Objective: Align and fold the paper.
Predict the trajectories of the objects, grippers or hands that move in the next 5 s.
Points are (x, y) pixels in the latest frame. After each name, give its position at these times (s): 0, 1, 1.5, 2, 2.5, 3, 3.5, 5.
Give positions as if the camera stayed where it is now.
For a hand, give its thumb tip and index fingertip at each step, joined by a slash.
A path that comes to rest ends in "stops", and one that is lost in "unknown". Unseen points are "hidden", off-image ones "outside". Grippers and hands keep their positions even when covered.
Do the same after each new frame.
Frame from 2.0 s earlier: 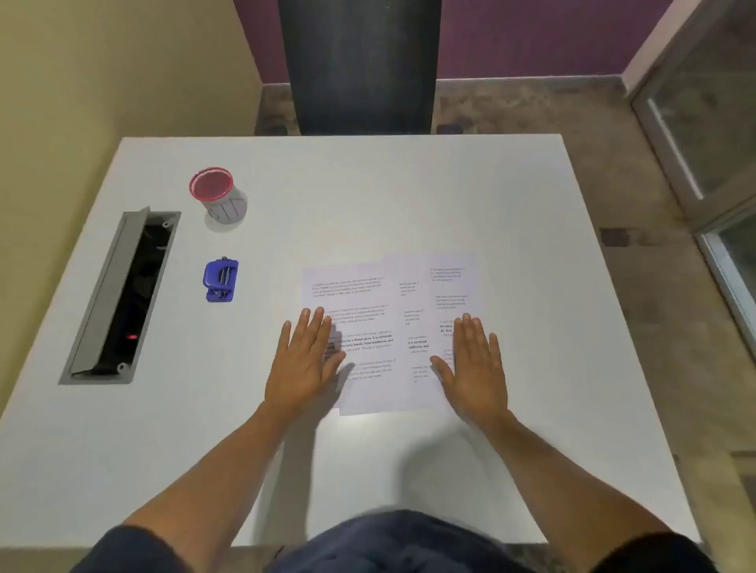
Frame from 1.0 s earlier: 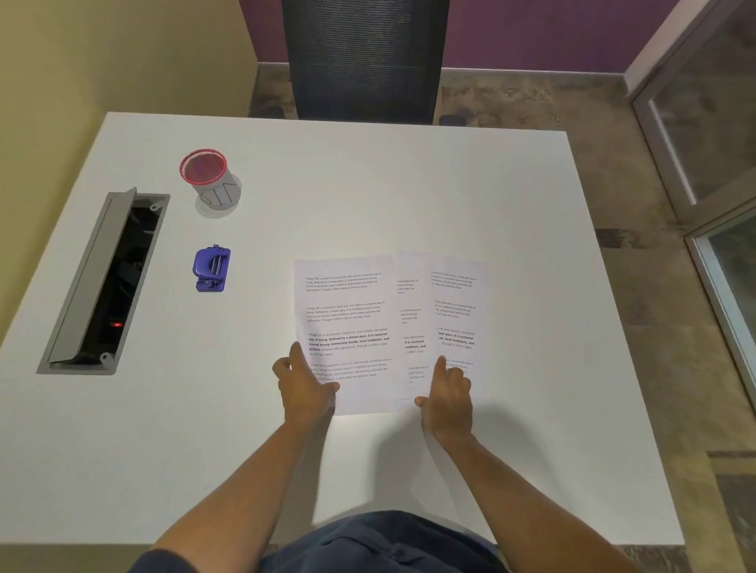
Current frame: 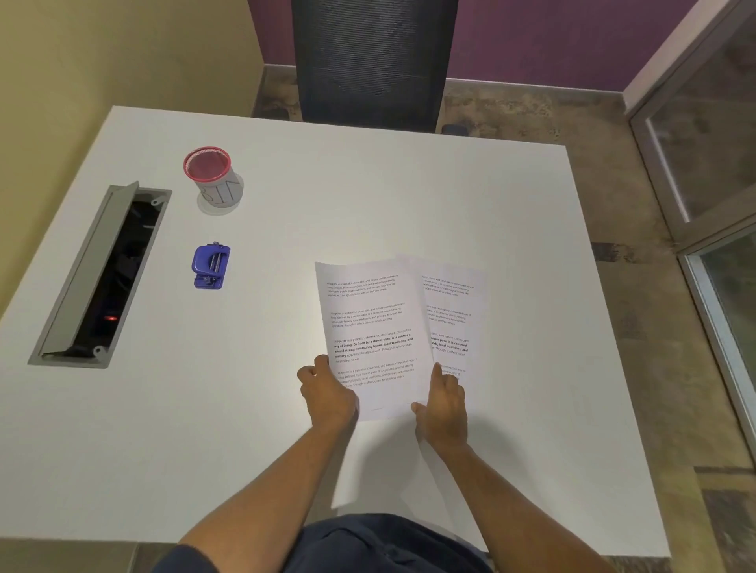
stack of printed white paper sheets: (400, 338) (396, 347) (395, 342) (381, 355) (382, 355) (386, 349) (402, 299) (402, 319)
left hand: (342, 397)/(332, 369) (345, 393)/(334, 384) (340, 385)/(335, 373) (342, 393)/(339, 383) (343, 386)/(333, 384) (354, 338)/(346, 320) (367, 316)/(358, 277) (358, 315)/(344, 293)
right hand: (417, 406)/(438, 369) (447, 390)/(483, 381) (460, 386)/(468, 368) (443, 403)/(435, 388) (426, 395)/(427, 378) (441, 384)/(439, 360) (455, 327)/(469, 304) (445, 335)/(450, 312)

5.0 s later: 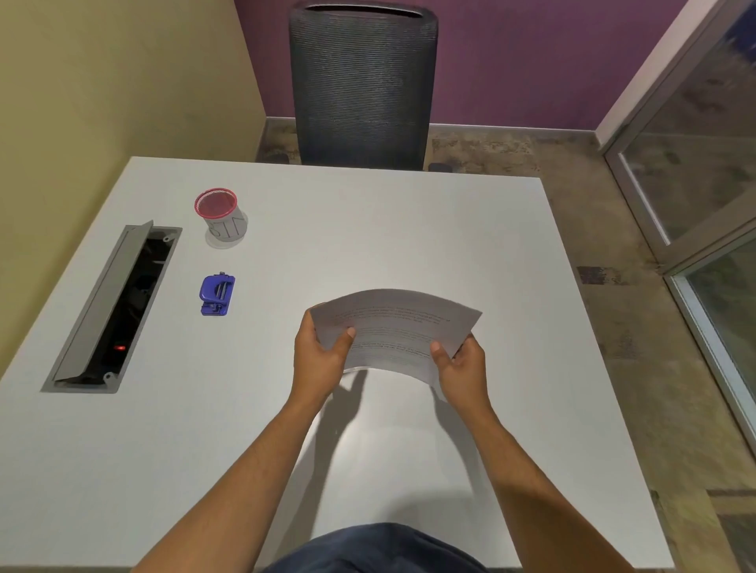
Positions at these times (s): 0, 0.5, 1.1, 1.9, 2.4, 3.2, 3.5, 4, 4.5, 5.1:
stack of printed white paper sheets: (393, 332) (395, 325) (390, 310) (393, 304) (391, 301) (396, 314) (410, 292) (416, 305) (388, 303) (378, 304)
left hand: (352, 328)/(339, 307) (352, 324)/(351, 313) (354, 326)/(350, 308) (328, 307)/(318, 292) (326, 311)/(325, 301) (326, 309)/(327, 300) (334, 306)/(337, 295) (334, 339)/(325, 327) (342, 292)/(335, 277) (334, 302)/(331, 289)
right hand: (433, 345)/(437, 325) (436, 351)/(466, 323) (443, 360)/(450, 335) (456, 318)/(468, 299) (448, 320)/(452, 310) (465, 331)/(477, 316) (468, 331)/(468, 322) (455, 319)/(461, 304) (431, 305)/(431, 287) (435, 310)/(428, 303)

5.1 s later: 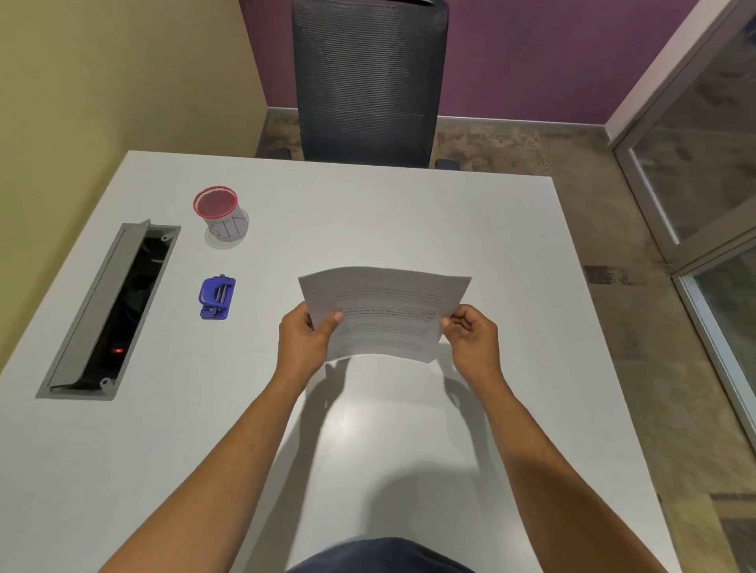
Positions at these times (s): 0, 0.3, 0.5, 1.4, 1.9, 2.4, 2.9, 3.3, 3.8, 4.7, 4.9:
stack of printed white paper sheets: (385, 314) (393, 312) (394, 314) (393, 309) (406, 318) (392, 310) (388, 323) (401, 320) (415, 308) (386, 314) (382, 317)
left hand: (339, 312)/(337, 299) (337, 316)/(335, 306) (335, 319)/(336, 310) (332, 323)/(325, 325) (316, 324)/(295, 308) (317, 311)/(309, 298) (318, 322)/(318, 318) (325, 323)/(321, 313) (325, 346)/(316, 332) (343, 310)/(343, 297) (342, 302)/(339, 292)
right hand: (444, 321)/(438, 314) (448, 327)/(445, 315) (448, 328)/(444, 316) (439, 364)/(450, 340) (469, 341)/(476, 322) (459, 328)/(465, 309) (459, 339)/(465, 323) (452, 350)/(455, 340) (451, 331)/(457, 311) (434, 322)/(432, 309) (431, 310)/(429, 300)

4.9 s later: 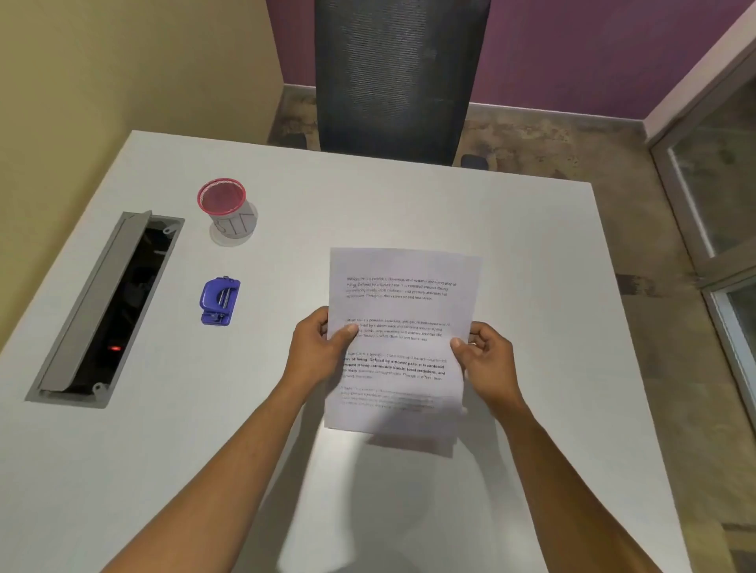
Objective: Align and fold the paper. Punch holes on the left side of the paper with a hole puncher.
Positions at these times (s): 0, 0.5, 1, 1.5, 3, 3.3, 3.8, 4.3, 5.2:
stack of printed white paper sheets: (399, 345) (398, 347) (396, 349) (405, 351) (424, 344) (417, 341) stops
blue hole puncher: (220, 301) (220, 301) (221, 299) (286, 310) (360, 330) stops
left hand: (355, 326)/(352, 314) (278, 305)/(277, 302) (208, 294)/(207, 295) (276, 306)/(278, 307) (354, 320)/(349, 330) (355, 319)/(350, 330) (355, 319)/(350, 329) (354, 319)/(350, 329) (347, 299)/(345, 310)
right hand: (454, 340)/(453, 328) (441, 339)/(437, 333) (437, 344)/(435, 335) (449, 343)/(448, 334) (466, 339)/(466, 329) (460, 335)/(460, 325) (456, 334)/(455, 323) stops

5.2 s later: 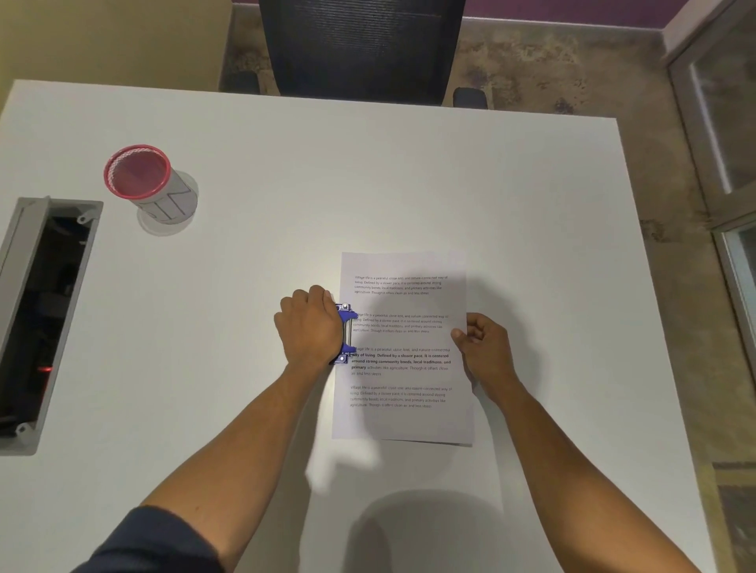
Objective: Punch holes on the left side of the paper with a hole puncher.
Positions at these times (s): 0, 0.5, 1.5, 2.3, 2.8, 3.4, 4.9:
blue hole puncher: (338, 333) (337, 334) (339, 334) (334, 331) (334, 334) (324, 328) (187, 282)
left hand: (319, 296)/(319, 307) (317, 303)/(314, 281) (332, 313)/(316, 309) (324, 328)/(320, 321) (330, 330)/(325, 321) (316, 324)/(313, 313) (161, 269)/(162, 261)
right hand: (453, 332)/(452, 322) (453, 331)/(452, 320) (455, 334)/(453, 327) (456, 338)/(455, 327) (452, 338)/(451, 327) (471, 337)/(470, 328) (452, 335)/(447, 327)

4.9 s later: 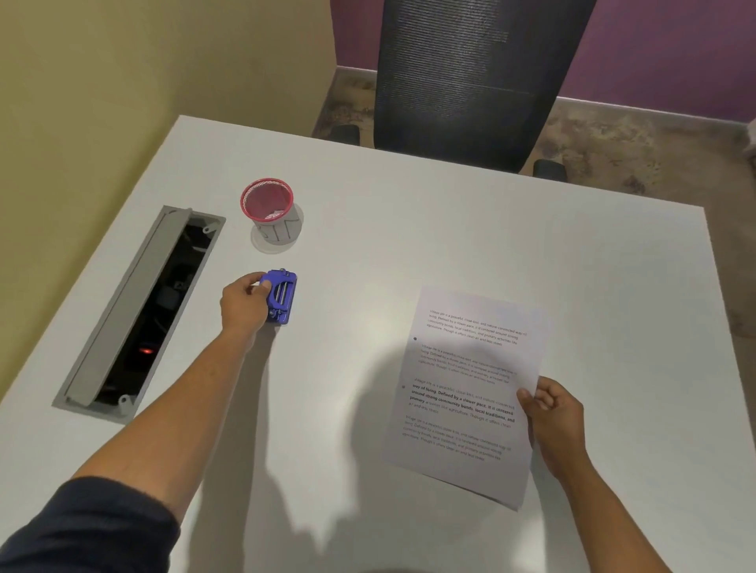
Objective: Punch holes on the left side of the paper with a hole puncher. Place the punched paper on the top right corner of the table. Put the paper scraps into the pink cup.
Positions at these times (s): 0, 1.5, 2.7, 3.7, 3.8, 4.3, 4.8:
stack of printed white paper sheets: (469, 391) (579, 412) (659, 279) (661, 265) stops
left hand: (265, 282)/(266, 276) (536, 395)/(530, 374) (626, 269)/(614, 247) (624, 303)/(612, 290) (615, 323)/(608, 310) (499, 403)/(494, 388) (397, 412)/(398, 394)
right hand: (521, 392)/(518, 384) (646, 427)/(649, 413) (708, 293)/(722, 284) (677, 337)/(685, 323) (655, 350)/(663, 334) (555, 417)/(567, 399) (462, 444)/(468, 423)

